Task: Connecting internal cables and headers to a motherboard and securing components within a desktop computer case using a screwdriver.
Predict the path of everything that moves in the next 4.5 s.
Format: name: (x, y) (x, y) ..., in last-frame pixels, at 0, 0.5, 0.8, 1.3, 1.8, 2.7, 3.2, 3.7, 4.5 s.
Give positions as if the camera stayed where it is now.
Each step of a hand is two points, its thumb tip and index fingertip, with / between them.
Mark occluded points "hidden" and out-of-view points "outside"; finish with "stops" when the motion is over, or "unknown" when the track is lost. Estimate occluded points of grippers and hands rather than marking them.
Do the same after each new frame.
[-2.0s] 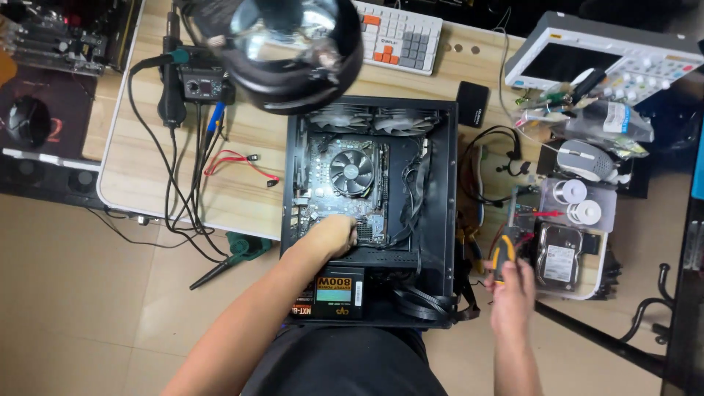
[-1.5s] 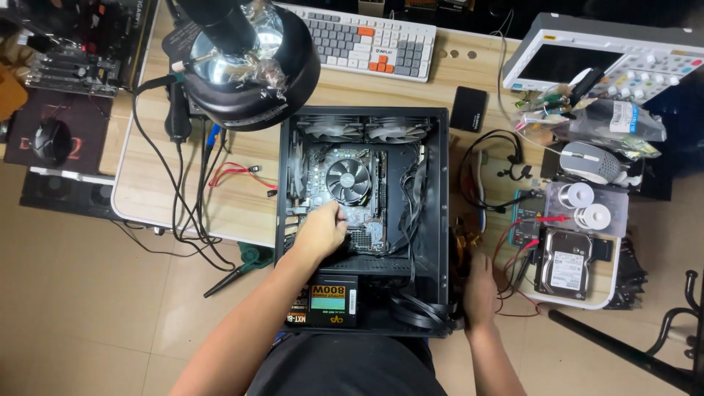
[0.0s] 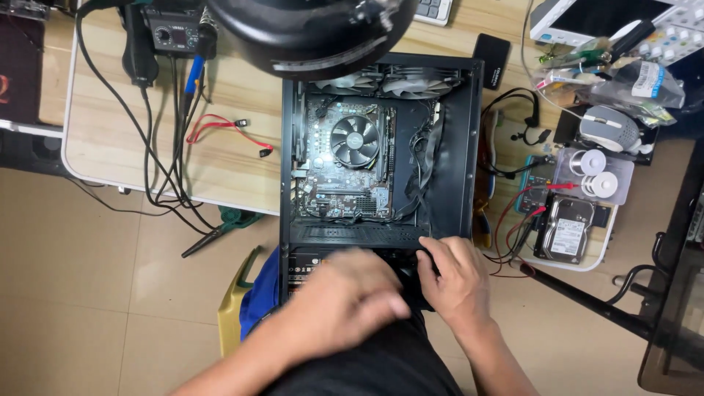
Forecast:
flat black header cables: (407, 209) (407, 209) (407, 209) (407, 209) (372, 218) (376, 190) (414, 187) (411, 189) (415, 171)
right hand: (425, 250)/(424, 241) (423, 250)/(423, 240) (423, 251)/(422, 241) (422, 252)/(422, 243) (357, 227)/(359, 221) (374, 181)/(381, 186) (409, 189)/(410, 190) (434, 209)/(441, 196) (469, 296)/(442, 281)

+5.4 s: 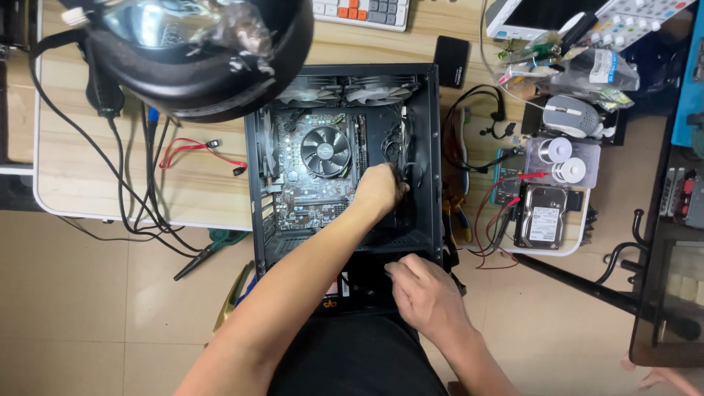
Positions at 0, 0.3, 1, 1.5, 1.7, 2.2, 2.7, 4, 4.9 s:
flat black header cables: (403, 181) (401, 192) (401, 194) (409, 200) (409, 208) (402, 200) stops
black power supply cable bundle: (391, 284) (389, 284) (386, 283) (386, 280) (387, 280) (388, 281) (393, 279) (368, 293) (381, 278)
left hand: (407, 188)/(395, 184) (403, 201)/(397, 192) (403, 200)/(393, 208) (392, 210)/(398, 208) (396, 220)/(398, 217) (389, 198)/(395, 201) (367, 197)/(370, 193) (361, 309)/(365, 277) (364, 284)/(375, 266)
right hand: (398, 274)/(390, 269) (397, 273)/(387, 269) (399, 270)/(388, 267) (398, 269)/(388, 265) (399, 269)/(388, 264) (400, 271)/(389, 265) (410, 270)/(396, 268) (374, 288)/(378, 289) (381, 287)/(382, 283)

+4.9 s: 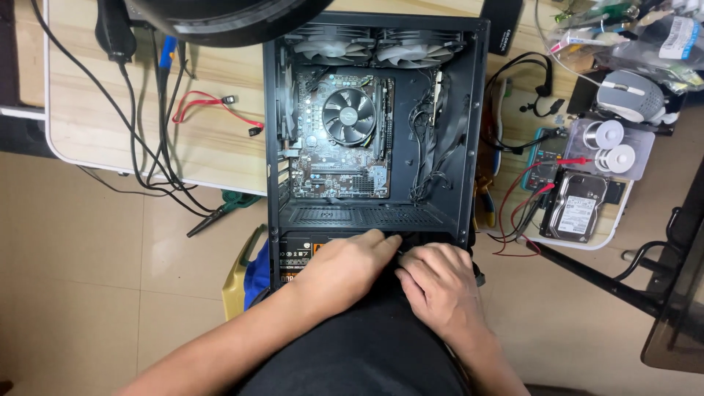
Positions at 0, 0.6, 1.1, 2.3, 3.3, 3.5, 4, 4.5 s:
flat black header cables: (431, 180) (431, 180) (432, 170) (440, 189) (441, 206) stops
black power supply cable bundle: (400, 259) (416, 264) (425, 268) (432, 272) stops
left hand: (382, 262)/(394, 245) (405, 252)/(397, 255) (435, 184)/(434, 164) (422, 187)/(429, 181) (435, 199)/(437, 211) (435, 201)/(438, 210) (438, 207)/(440, 211) (438, 208)/(439, 211)
right hand: (400, 268)/(401, 263) (409, 271)/(409, 273) (420, 270)/(417, 268) (446, 204)/(447, 198) (460, 213)/(459, 203) (461, 214)/(459, 204) (461, 214)/(460, 205) (456, 217)/(456, 206)

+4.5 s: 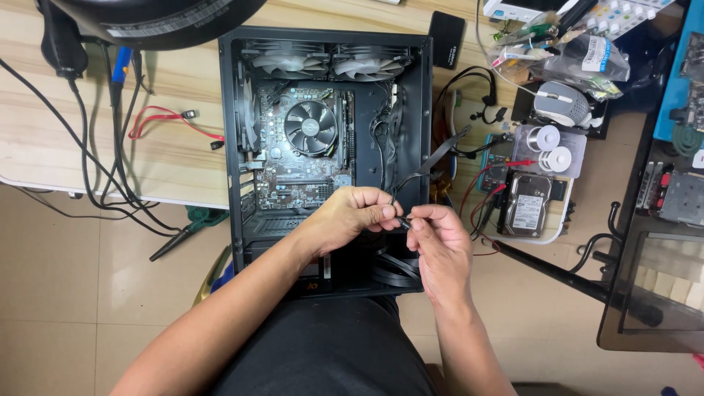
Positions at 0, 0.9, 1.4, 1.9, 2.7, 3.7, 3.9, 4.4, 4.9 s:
flat black header cables: (401, 215) (402, 215) (398, 216) (396, 216) (396, 218) (386, 211) (389, 211) (398, 214) (390, 216)
left hand: (399, 211)/(400, 215) (399, 211)/(401, 214) (401, 204)/(397, 213) (402, 199)/(393, 214) (401, 201)/(392, 215) (381, 224)/(386, 211) (386, 227)/(393, 214) (390, 222)/(397, 218) (390, 231)/(390, 221)
right hand: (416, 219)/(416, 210) (414, 221)/(414, 211) (402, 228)/(404, 215) (397, 231)/(401, 216) (406, 224)/(397, 221) (398, 212)/(397, 207) (398, 218)/(398, 211) (409, 221)/(418, 208) (399, 222)/(395, 214)

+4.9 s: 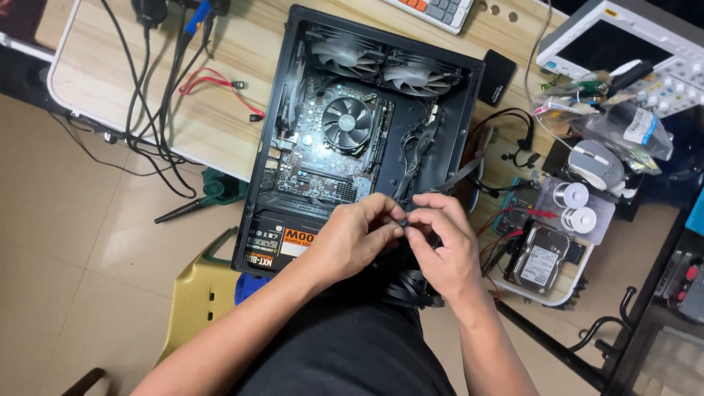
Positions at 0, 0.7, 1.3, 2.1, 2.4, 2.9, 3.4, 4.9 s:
flat black header cables: (404, 217) (420, 207) (436, 215) (442, 216) (443, 221) (444, 227) (450, 227) (450, 227)
left hand: (400, 232)/(402, 222) (413, 215)/(423, 188) (425, 213)/(421, 218) (442, 226)/(439, 229) (441, 233)/(437, 238) (444, 235)/(443, 230) (445, 237)/(440, 245) (448, 231)/(436, 229)
right hand: (411, 226)/(409, 215) (434, 221)/(431, 210) (454, 224)/(448, 217) (449, 231)/(448, 228) (448, 237)/(445, 234) (447, 243)/(442, 240) (470, 237)/(459, 232) (452, 253)/(457, 238)

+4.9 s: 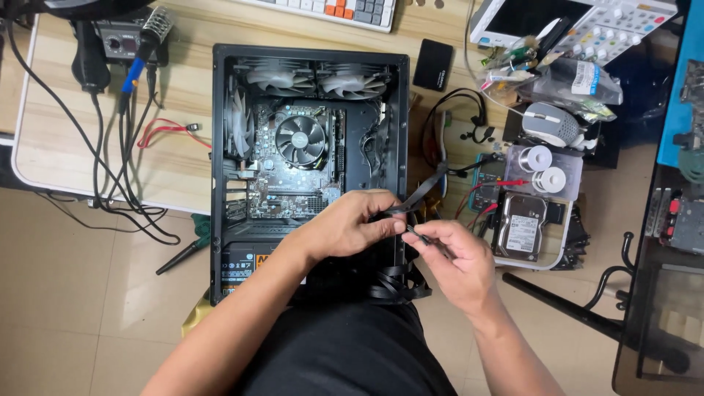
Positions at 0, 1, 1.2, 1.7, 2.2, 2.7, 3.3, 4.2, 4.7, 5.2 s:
flat black header cables: (407, 219) (394, 229) (396, 226) (396, 229) (397, 222) (398, 221) (396, 220) (386, 212) (352, 199) (344, 203)
left hand: (404, 223)/(395, 223) (386, 235)/(390, 238) (388, 236)/(392, 237) (396, 239)/(390, 238) (390, 232)/(387, 233) (391, 235)/(388, 234) (391, 238)/(391, 238) (378, 212)/(375, 222) (344, 192)/(344, 192) (308, 194)/(314, 190)
right hand: (415, 243)/(415, 228) (400, 235)/(402, 232) (401, 231)/(403, 229) (400, 232)/(398, 225) (398, 227)/(395, 223) (398, 226)/(396, 222) (399, 228)/(396, 225) (382, 218)/(387, 205) (346, 202)/(346, 191) (343, 209)/(350, 212)

